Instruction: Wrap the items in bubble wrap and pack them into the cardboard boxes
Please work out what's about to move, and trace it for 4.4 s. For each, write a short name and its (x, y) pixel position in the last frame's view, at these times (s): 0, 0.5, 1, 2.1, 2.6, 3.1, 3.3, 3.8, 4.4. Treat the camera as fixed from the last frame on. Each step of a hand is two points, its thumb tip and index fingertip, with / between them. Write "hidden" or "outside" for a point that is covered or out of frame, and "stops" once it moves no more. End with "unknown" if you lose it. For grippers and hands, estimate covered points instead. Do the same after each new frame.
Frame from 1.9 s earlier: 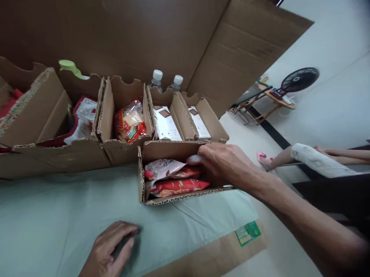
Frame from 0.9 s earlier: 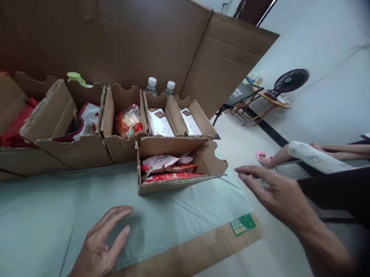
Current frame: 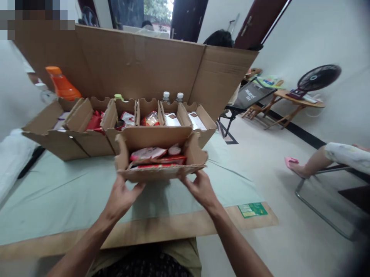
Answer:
cardboard box with red and pink snack packets: (161, 156) (157, 173) (161, 174) (223, 193) (246, 169) (235, 143) (227, 136) (223, 132) (211, 133)
cardboard box with white carton: (198, 123) (198, 123) (198, 123) (198, 123) (198, 123) (198, 123) (198, 123) (198, 123) (204, 137)
bubble wrap piece: (175, 151) (172, 171) (176, 173) (230, 199) hidden hidden hidden hidden hidden
left hand: (144, 184)/(137, 167) (131, 191)/(129, 177) (124, 202)/(116, 180) (180, 195)/(176, 172) (179, 195)/(183, 178) (179, 195)/(185, 181) (179, 196)/(186, 181) (179, 196)/(186, 183) (176, 190)/(179, 175)
right hand: (183, 180)/(184, 177) (175, 202)/(175, 199) (186, 208)/(197, 172) (226, 224)/(263, 208) (240, 189)/(283, 187) (226, 157)/(257, 153) (218, 148)/(245, 143) (216, 151)/(232, 143) (209, 153)/(207, 152)

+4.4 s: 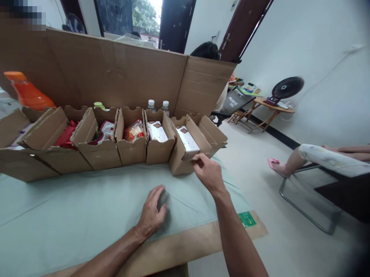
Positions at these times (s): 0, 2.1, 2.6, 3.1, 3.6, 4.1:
cardboard box with white carton: (188, 146) (131, 165) stops
bubble wrap piece: hidden outside outside (96, 228) (130, 222) (135, 215)
left hand: (161, 205)/(165, 187) outside outside (84, 244)/(91, 233) (102, 233)/(112, 218) (107, 223)/(113, 206)
right hand: (194, 162)/(192, 161) (160, 199)/(163, 194) (147, 208)/(149, 200) (127, 222)/(134, 198) (152, 209)/(153, 191) (156, 217)/(156, 202)

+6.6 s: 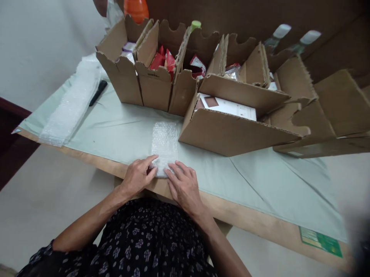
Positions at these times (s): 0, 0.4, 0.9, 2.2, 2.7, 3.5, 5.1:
cardboard box with white carton: (238, 119) (238, 119) (238, 119) (238, 119) (238, 119) (238, 119) (223, 141)
bubble wrap piece: (165, 149) (164, 153) (163, 156) (163, 167) (297, 145) (268, 120) (265, 159)
left hand: (155, 166)/(158, 156) (154, 173)/(159, 170) (155, 173)/(159, 166) (165, 167)/(165, 165) (182, 147)/(183, 144) (184, 152)/(187, 151) (178, 169)/(173, 146)
right hand: (170, 179)/(164, 171) (171, 174)/(167, 170) (170, 170)/(161, 168) (175, 175)/(173, 165) (329, 154)/(322, 140) (277, 112)/(265, 115) (249, 189)/(253, 179)

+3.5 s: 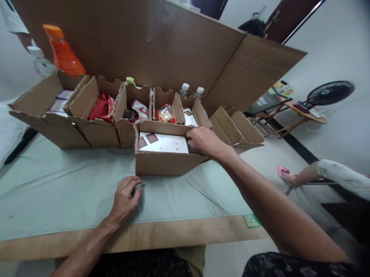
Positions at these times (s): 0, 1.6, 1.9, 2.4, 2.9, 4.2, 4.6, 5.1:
cardboard box with white carton: (169, 149) (153, 172) (184, 180) (181, 183) (232, 182) (212, 130) stops
cardboard box with white carton: (194, 113) (194, 113) (194, 113) (194, 113) (194, 113) (194, 113) (197, 126) (231, 201)
bubble wrap piece: (191, 144) (191, 179) (213, 197) (208, 208) hidden hidden hidden hidden
left hand: (139, 186)/(143, 183) (127, 215)/(120, 190) (154, 197)/(151, 178) (153, 202)/(144, 186) (194, 195)/(193, 171) (189, 197)/(196, 186) (189, 193)/(194, 182) (177, 182)/(162, 159)
right hand: (193, 139)/(189, 141) (188, 208)/(190, 196) (202, 218)/(209, 206) (198, 232)/(230, 191) (226, 208)/(271, 207) (200, 165)/(204, 154) (197, 140)/(194, 132) (259, 240)/(259, 221)

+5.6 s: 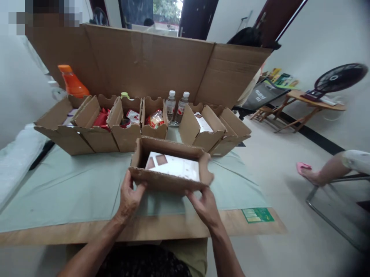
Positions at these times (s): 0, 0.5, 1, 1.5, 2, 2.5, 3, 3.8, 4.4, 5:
cardboard box with white carton: (171, 168) (144, 148) (141, 149) stops
bubble wrap piece: hidden hidden (3, 169) (2, 170) (54, 206) (114, 189) (142, 193) (160, 197) (163, 191) (169, 194)
left hand: (145, 179)/(139, 166) (124, 169)/(121, 159) (27, 182)/(16, 177) outside/(4, 185) (59, 181)/(58, 187) (98, 198)/(101, 195) (99, 191)/(98, 191) (125, 230)/(129, 223) (121, 238)/(136, 206) (148, 209)/(151, 193)
right hand: (186, 188)/(188, 178) (163, 174)/(165, 167) (163, 174)/(167, 168) (161, 174)/(165, 168) (138, 201)/(140, 183) (141, 195)/(144, 184) (176, 195)/(180, 187) (177, 194)/(172, 182) (160, 226)/(152, 221) (179, 230)/(178, 217)

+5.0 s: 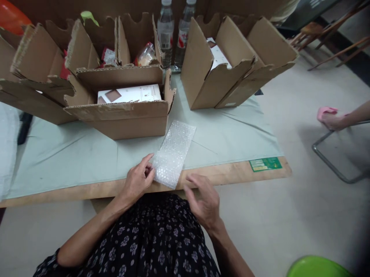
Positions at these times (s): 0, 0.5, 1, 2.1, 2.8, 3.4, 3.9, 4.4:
bubble wrap piece: (172, 154) (172, 153) (172, 154) (170, 164) (164, 173) (165, 167) (191, 120) (176, 67)
left hand: (152, 169)/(154, 155) (154, 184)/(161, 171) (158, 167)/(162, 158) (159, 170)/(164, 161) (160, 174)/(154, 153) (143, 170)/(141, 147) (76, 137)/(63, 117) (148, 88)/(164, 99)
right hand: (185, 184)/(183, 174) (173, 181)/(164, 175) (175, 181)/(171, 174) (180, 175)/(175, 166) (174, 179)/(169, 171) (177, 171)/(174, 167) (206, 125)/(206, 120) (185, 58)/(186, 65)

